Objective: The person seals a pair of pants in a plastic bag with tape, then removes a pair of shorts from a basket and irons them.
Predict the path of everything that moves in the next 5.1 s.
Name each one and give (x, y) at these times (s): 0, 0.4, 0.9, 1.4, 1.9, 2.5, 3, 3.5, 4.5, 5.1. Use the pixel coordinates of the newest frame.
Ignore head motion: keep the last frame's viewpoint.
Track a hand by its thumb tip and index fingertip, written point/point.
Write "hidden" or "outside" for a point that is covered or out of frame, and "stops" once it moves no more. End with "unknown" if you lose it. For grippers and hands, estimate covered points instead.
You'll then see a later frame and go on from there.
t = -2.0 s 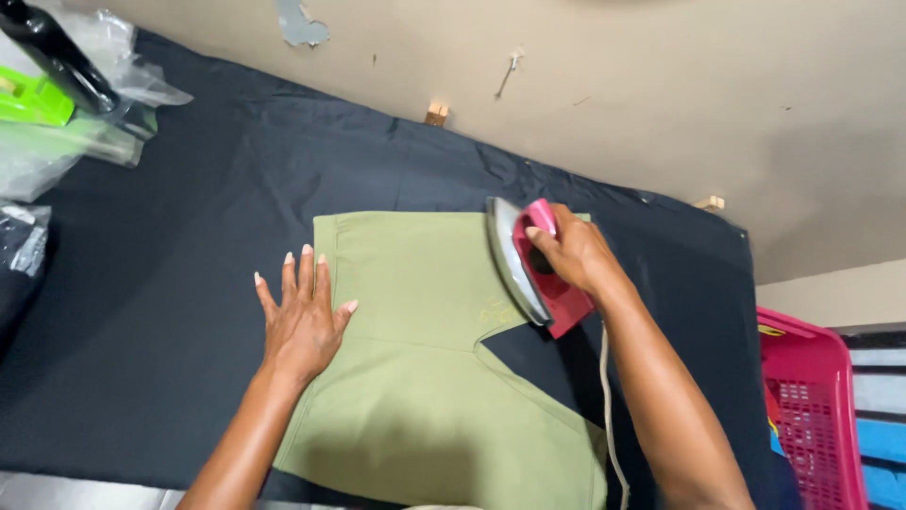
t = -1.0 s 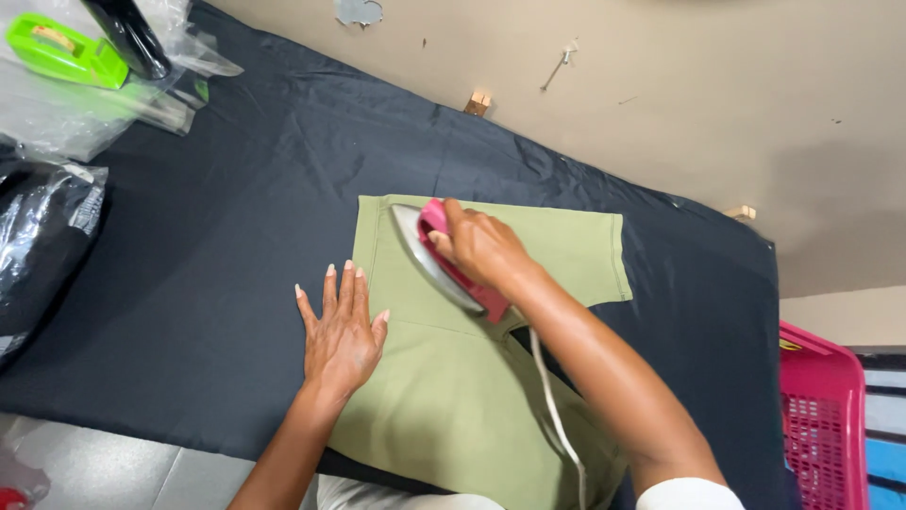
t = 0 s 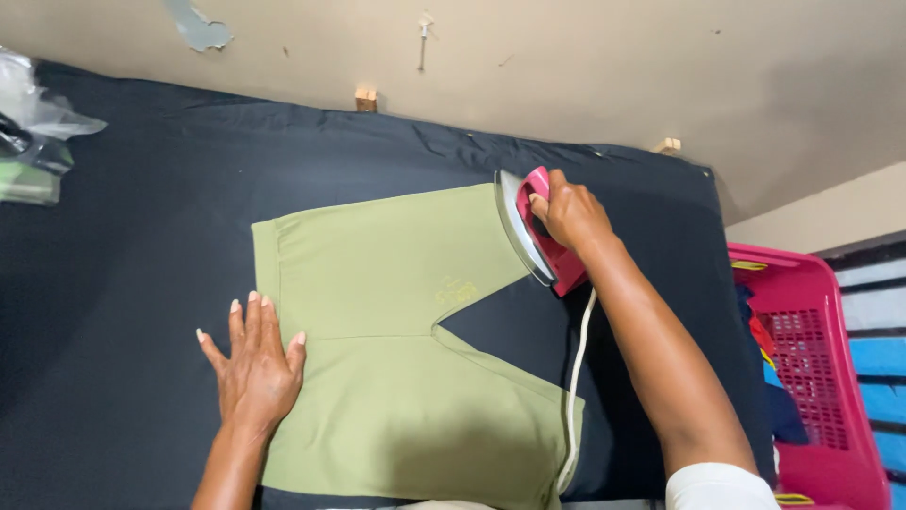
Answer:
light green shorts: (403, 337) (403, 337) (403, 337) (403, 337) (403, 335) (414, 339) (416, 331) (405, 304) (417, 294) (415, 295)
pink clothes iron: (539, 232) (590, 245) (687, 322) (723, 362) (720, 394) stops
left hand: (299, 335)/(261, 300) (301, 335)/(264, 300) (307, 330)/(269, 296) (316, 457)/(308, 393) (246, 498)/(284, 443) (282, 426)/(296, 413) (272, 424)/(282, 415) (240, 308)/(258, 304) (282, 315)/(231, 266) (273, 269)/(262, 256)
right hand: (533, 198)/(554, 187) (582, 211)/(606, 207) (688, 283)/(716, 281) (729, 337)/(761, 326) (579, 492)/(573, 494) (628, 480)/(618, 457) (625, 421)/(627, 406) (570, 235)/(572, 239) (552, 268)/(553, 240) (536, 227)/(534, 200)

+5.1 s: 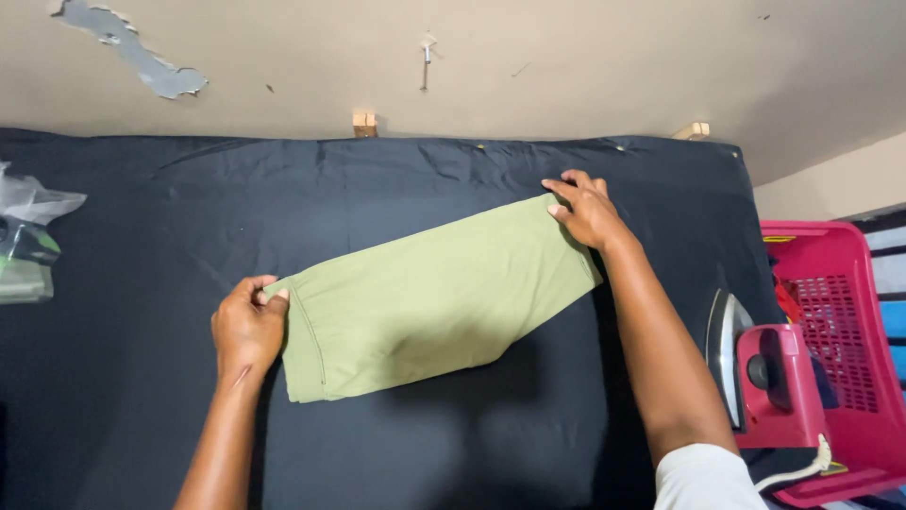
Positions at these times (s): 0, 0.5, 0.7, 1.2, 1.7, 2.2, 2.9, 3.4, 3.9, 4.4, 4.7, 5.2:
light green shorts: (436, 300) (434, 307) (434, 305) (469, 319) (496, 404) (501, 373) stops
pink clothes iron: (760, 375) (760, 375) (760, 375) (760, 375) (760, 375) (760, 375) (788, 365) (765, 373) (601, 415) (679, 387) (687, 386) (508, 418)
left hand: (285, 295)/(272, 282) (306, 300)/(287, 285) (303, 300)/(288, 300) (264, 377)/(261, 355) (365, 352)/(361, 327) (417, 351)/(406, 317) (437, 366)/(402, 320) (407, 359)/(381, 316) (422, 354)/(383, 309) (418, 356)/(382, 311) (410, 363)/(382, 317) (398, 373)/(378, 329)
right hand: (553, 211)/(547, 182) (544, 213)/(547, 200) (548, 210)/(548, 199) (694, 306)/(693, 290) (650, 331)/(649, 328) (608, 342)/(629, 312) (774, 350)/(823, 321) (756, 341)/(781, 299) (582, 387)/(584, 334) (665, 351)/(680, 310) (677, 345)/(695, 302) (494, 381)/(496, 316)

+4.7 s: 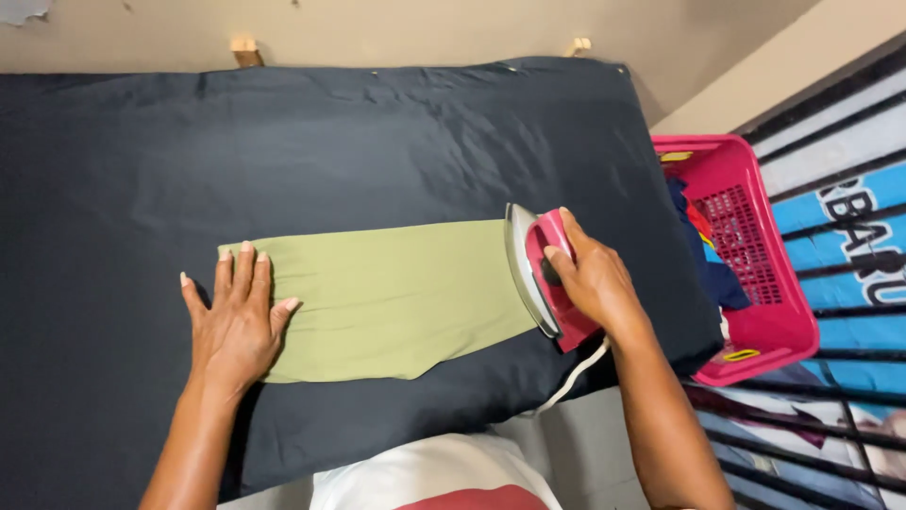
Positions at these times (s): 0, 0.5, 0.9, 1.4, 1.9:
pink clothes iron: (549, 276) (359, 311) (401, 297) (299, 310) (256, 301)
left hand: (293, 297)/(259, 255) (281, 309)/(255, 267) (274, 317)/(250, 270) (257, 327)/(239, 281) (240, 329)/(241, 281)
right hand: (551, 247)/(568, 207) (359, 293)/(361, 230) (407, 272)/(418, 221) (319, 269)/(348, 216) (271, 279)/(295, 224)

